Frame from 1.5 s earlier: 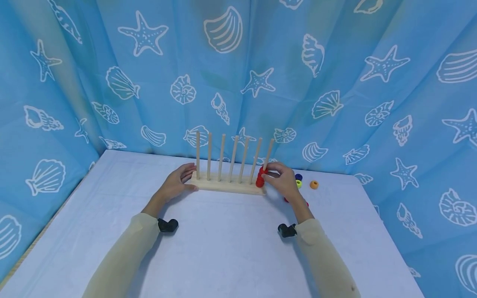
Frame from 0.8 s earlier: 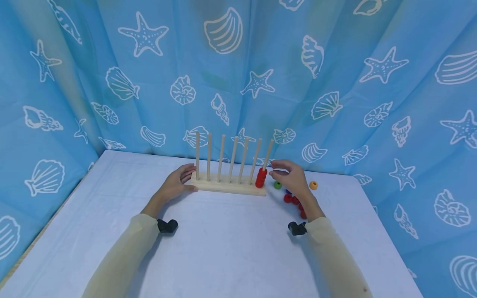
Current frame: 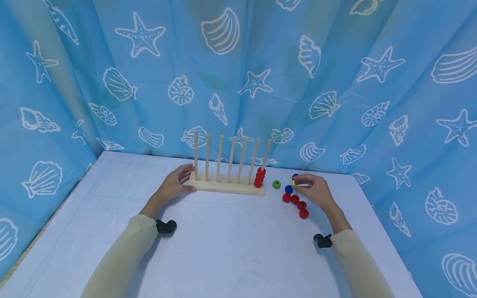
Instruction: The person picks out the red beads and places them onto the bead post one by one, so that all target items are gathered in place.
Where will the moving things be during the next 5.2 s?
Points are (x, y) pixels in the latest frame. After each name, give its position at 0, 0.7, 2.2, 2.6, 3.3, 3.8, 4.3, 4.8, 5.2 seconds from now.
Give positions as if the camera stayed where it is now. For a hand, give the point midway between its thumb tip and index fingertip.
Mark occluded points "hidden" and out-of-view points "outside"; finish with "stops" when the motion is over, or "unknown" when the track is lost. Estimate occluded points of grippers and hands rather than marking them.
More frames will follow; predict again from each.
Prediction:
red bead: (295, 199) (295, 199) (296, 196) (296, 194) (296, 185) (295, 177) (290, 160) (280, 140) (273, 138)
right hand: (294, 181) (296, 192) (295, 193) (296, 191) (295, 184) (294, 175) (289, 159) (280, 140) (274, 138)

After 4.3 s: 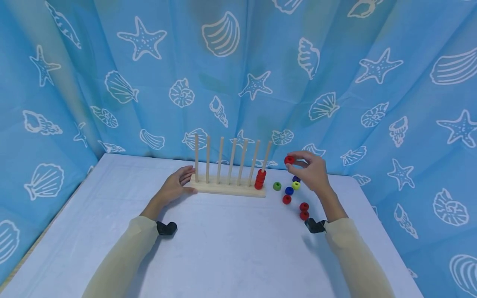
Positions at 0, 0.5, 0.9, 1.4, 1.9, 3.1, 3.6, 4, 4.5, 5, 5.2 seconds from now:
red bead: (290, 161) (280, 141) (273, 139) (271, 144) (269, 153) (264, 166) stops
right hand: (289, 159) (280, 141) (274, 139) (271, 143) (269, 152) (265, 164) (265, 167) (265, 167) (265, 167) (272, 166) (283, 170)

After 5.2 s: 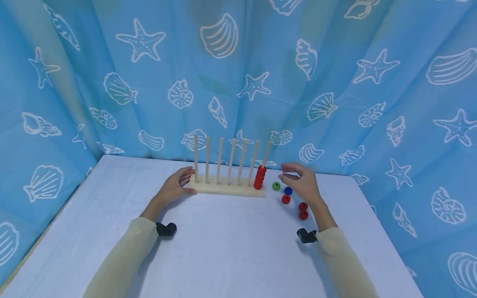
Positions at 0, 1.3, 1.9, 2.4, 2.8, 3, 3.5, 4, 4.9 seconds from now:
red bead: (303, 207) (303, 207) (304, 207) (300, 203) (299, 203) (299, 202) (299, 199) (302, 192) (297, 185)
right hand: (282, 170) (303, 200) (303, 203) (303, 199) (298, 199) (298, 199) (299, 195) (301, 189) (298, 182)

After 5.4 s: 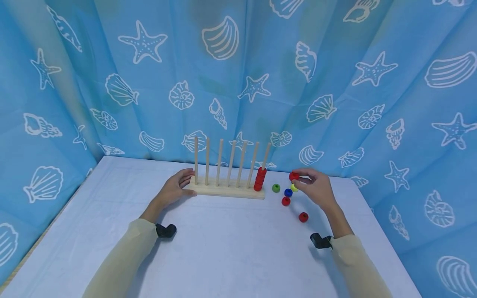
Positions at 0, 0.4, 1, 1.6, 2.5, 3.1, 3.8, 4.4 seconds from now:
red bead: (294, 176) (291, 164) (280, 151) (274, 145) (271, 138) (267, 150) (265, 160) (264, 163)
right hand: (294, 174) (291, 163) (280, 150) (275, 144) (271, 139) (269, 149) (267, 158) (266, 161)

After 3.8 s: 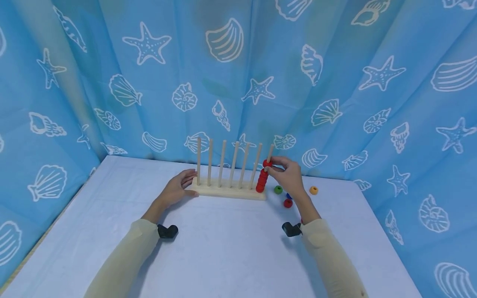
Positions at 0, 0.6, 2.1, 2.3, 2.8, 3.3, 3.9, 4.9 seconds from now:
right hand: (270, 162) (269, 165) (282, 171) (289, 174) (300, 193) (307, 204) (307, 212) (304, 213)

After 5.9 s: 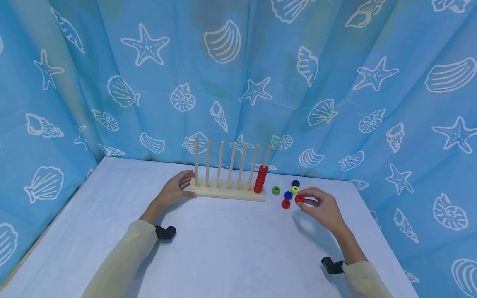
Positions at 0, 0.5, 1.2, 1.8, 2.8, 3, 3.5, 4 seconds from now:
red bead: (300, 199) (298, 184) (289, 160) (278, 147) (270, 145) (269, 150) (267, 158) (266, 164)
right hand: (299, 196) (298, 181) (289, 158) (278, 146) (271, 145) (270, 148) (269, 157) (268, 161)

